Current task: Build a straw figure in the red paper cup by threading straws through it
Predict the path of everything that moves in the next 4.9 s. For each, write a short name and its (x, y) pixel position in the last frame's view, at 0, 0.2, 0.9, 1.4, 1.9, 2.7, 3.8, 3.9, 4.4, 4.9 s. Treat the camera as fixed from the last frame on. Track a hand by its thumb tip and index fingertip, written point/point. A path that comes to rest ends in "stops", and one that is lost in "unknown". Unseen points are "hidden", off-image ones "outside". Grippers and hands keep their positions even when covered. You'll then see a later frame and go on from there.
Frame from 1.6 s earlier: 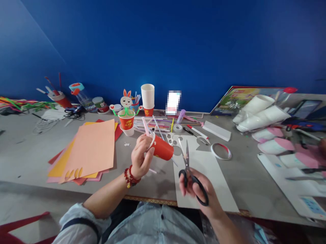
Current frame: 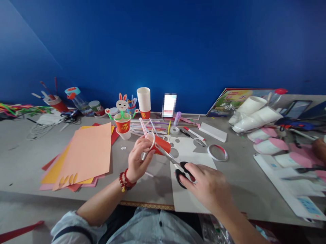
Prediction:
red paper cup: (159, 145) (159, 144) (154, 141) (151, 140) (148, 142) (160, 151) (159, 151) (159, 151) (162, 152) (161, 153)
black-handled scissors: (177, 166) (178, 166) (170, 171) (169, 170) (169, 169) (176, 162) (176, 168) (175, 168) (173, 165) (176, 165)
bunch of pink and white straws: (144, 128) (143, 128) (139, 130) (137, 131) (137, 131) (153, 131) (152, 132) stops
right hand: (182, 169)/(187, 170) (181, 171)/(187, 174) (169, 178)/(177, 183) (168, 177)/(177, 182) (172, 171)/(178, 178) (181, 164)/(184, 168) (176, 174)/(184, 177) (175, 173)/(183, 176) (176, 170)/(181, 174) (176, 168)/(183, 171)

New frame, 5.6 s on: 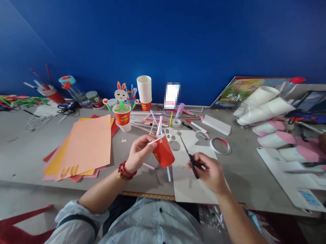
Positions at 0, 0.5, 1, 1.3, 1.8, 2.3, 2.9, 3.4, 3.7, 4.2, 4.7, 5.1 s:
red paper cup: (164, 151) (167, 149) (167, 147) (167, 149) (167, 149) (167, 150) (167, 151) (175, 146) (171, 145) (173, 160) stops
black-handled scissors: (190, 158) (191, 162) (209, 167) stops
bunch of pink and white straws: (159, 128) (162, 128) (161, 127) (159, 129) (158, 136) (158, 137) (159, 138) (175, 129) (171, 130) (179, 147) stops
left hand: (156, 143)/(155, 144) (163, 152)/(165, 152) (156, 148)/(167, 143) (159, 149)/(164, 151) (162, 144)/(164, 147) (162, 144)/(162, 148) (162, 144)/(166, 147) (169, 160)/(163, 125) (167, 160)/(168, 136) (170, 169)/(176, 149) (170, 170)/(175, 148) (169, 168)/(176, 148)
right hand: (185, 162)/(193, 167) (195, 163)/(192, 156) (164, 155)/(169, 134) (163, 159)/(168, 136) (163, 159)/(169, 135) (163, 160)/(168, 137) (163, 161)/(166, 138) (177, 157)/(174, 135) (187, 156)/(177, 134) (182, 141)/(180, 130) stops

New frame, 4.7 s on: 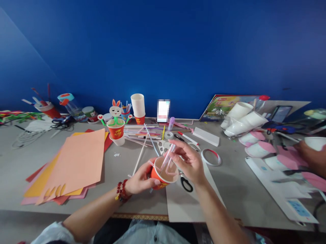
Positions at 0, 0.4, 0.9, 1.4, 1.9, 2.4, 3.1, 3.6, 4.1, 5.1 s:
red paper cup: (164, 173) (164, 174) (163, 174) (164, 172) (164, 173) (164, 177) (156, 162) (160, 174) stops
bunch of pink and white straws: (168, 158) (169, 158) (168, 159) (168, 158) (167, 159) (167, 161) (156, 147) (161, 162) (162, 158) (166, 155)
left hand: (159, 184)/(165, 161) (159, 181)/(166, 160) (160, 188)/(165, 161) (161, 187)/(165, 161) (162, 186)/(167, 161) (160, 186)/(167, 164) (155, 175)/(154, 150) (159, 188)/(162, 162) stops
right hand: (171, 155)/(169, 142) (171, 154)/(170, 142) (169, 155)/(169, 144) (171, 154)/(169, 141) (169, 155)/(169, 140) (169, 157)/(166, 143) (170, 153)/(167, 144) (162, 163)/(156, 162) (169, 164)/(163, 155) (179, 175)/(166, 181)

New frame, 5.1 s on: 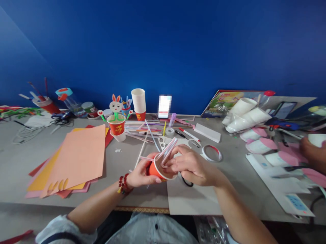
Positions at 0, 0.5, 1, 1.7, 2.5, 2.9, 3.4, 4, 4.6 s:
red paper cup: (162, 168) (161, 166) (161, 165) (159, 163) (157, 161) (157, 160) (162, 166) (163, 167) (160, 166)
bunch of pink and white straws: (168, 151) (166, 148) (166, 148) (165, 147) (161, 144) (167, 143) (174, 150) (177, 151) (170, 151)
left hand: (159, 184)/(163, 156) (158, 180)/(162, 154) (159, 179)/(162, 154) (159, 176)/(161, 153) (154, 173)/(153, 147) (154, 173)/(152, 147) (160, 181)/(160, 153) (162, 181)/(163, 155) (150, 154)/(152, 157)
right hand: (181, 170)/(168, 176) (180, 170)/(162, 173) (179, 169)/(171, 176) (179, 168)/(168, 175) (176, 160)/(176, 163) (177, 160)/(174, 158) (173, 159)/(172, 151) (166, 163)/(166, 160) (162, 158)/(162, 157)

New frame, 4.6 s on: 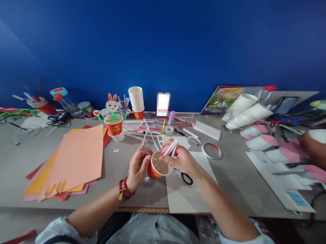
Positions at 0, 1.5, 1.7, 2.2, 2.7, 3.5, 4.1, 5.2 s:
red paper cup: (159, 167) (160, 173) (161, 174) (163, 179) (163, 179) (161, 181) (157, 174) (151, 167)
bunch of pink and white straws: (169, 150) (162, 154) (163, 155) (162, 159) (161, 160) (162, 160) (161, 153) (154, 148)
left hand: (149, 155)/(151, 158) (149, 164)/(150, 160) (150, 167)/(151, 162) (150, 166)/(151, 165) (152, 169)/(155, 164) (156, 186)/(164, 164) (152, 179)/(161, 164) (144, 171)/(154, 157)
right hand: (161, 159)/(161, 158) (162, 143)/(158, 147) (163, 142)/(160, 148) (160, 149)/(159, 157) (162, 149)/(159, 156) (162, 148)/(158, 156) (165, 148)/(158, 148) (166, 150)/(165, 151)

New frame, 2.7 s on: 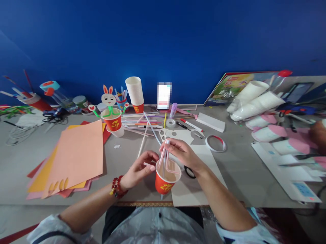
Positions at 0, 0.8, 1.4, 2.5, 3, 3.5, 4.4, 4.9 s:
red paper cup: (167, 176) (165, 178) (160, 171) (153, 165) (158, 170) (157, 169) (147, 141) (148, 141)
bunch of pink and white straws: (164, 157) (164, 157) (164, 150) (156, 144) (163, 152) (163, 149) (147, 123) (148, 124)
left hand: (155, 167)/(158, 161) (160, 184)/(167, 160) (155, 176)/(163, 160) (146, 169)/(156, 154) (151, 170)/(160, 154) (148, 165)/(157, 152) (148, 151)/(146, 128) (148, 152)/(146, 127)
right hand: (165, 145)/(162, 152) (165, 144)/(160, 152) (168, 144)/(160, 144) (169, 147)/(167, 147) (161, 154)/(162, 152) (164, 147)/(161, 149) (147, 169)/(151, 175) (149, 168)/(153, 174)

